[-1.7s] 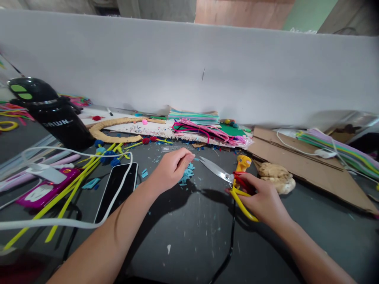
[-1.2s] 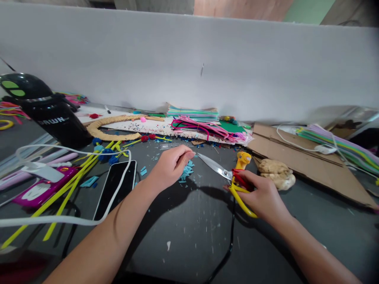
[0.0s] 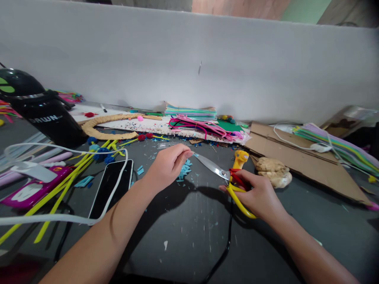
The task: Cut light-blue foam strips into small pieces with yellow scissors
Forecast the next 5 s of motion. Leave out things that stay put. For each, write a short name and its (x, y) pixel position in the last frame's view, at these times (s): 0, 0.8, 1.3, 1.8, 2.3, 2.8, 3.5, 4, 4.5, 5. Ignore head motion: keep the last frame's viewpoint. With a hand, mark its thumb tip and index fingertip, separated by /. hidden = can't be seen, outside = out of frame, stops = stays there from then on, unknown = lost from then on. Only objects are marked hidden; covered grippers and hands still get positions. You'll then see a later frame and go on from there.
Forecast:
right hand: (225, 189)/(230, 181) (226, 188)/(229, 180) (226, 188)/(230, 181) (226, 186)/(229, 181) (228, 187)/(229, 181) (227, 187)/(232, 184) (229, 187)/(231, 183) (225, 187)/(232, 186) stops

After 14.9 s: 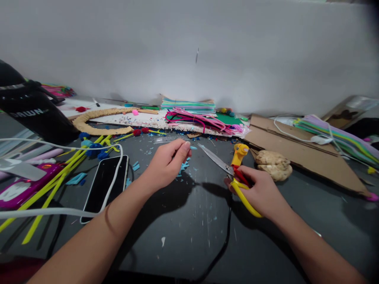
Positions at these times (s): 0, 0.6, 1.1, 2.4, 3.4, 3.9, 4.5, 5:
left hand: (190, 146)/(188, 159) (190, 145)/(187, 161) (190, 145)/(185, 163) (188, 142)/(180, 160) (192, 143)/(185, 161) (191, 142)/(190, 156) stops

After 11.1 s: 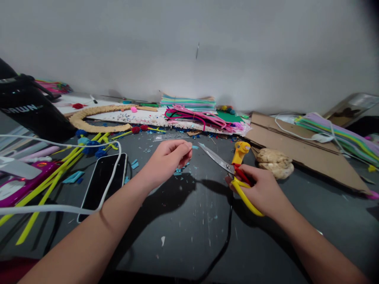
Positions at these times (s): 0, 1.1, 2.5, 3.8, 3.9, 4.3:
light-blue foam strip: hidden hidden (191, 143) (192, 153) stops
left hand: (192, 145)/(187, 160) (178, 146)/(170, 157) (192, 145)/(189, 144) (188, 154)/(186, 159) stops
right hand: (228, 182)/(237, 184) (228, 180)/(240, 183) (232, 177)/(238, 179) (228, 183)/(230, 180) stops

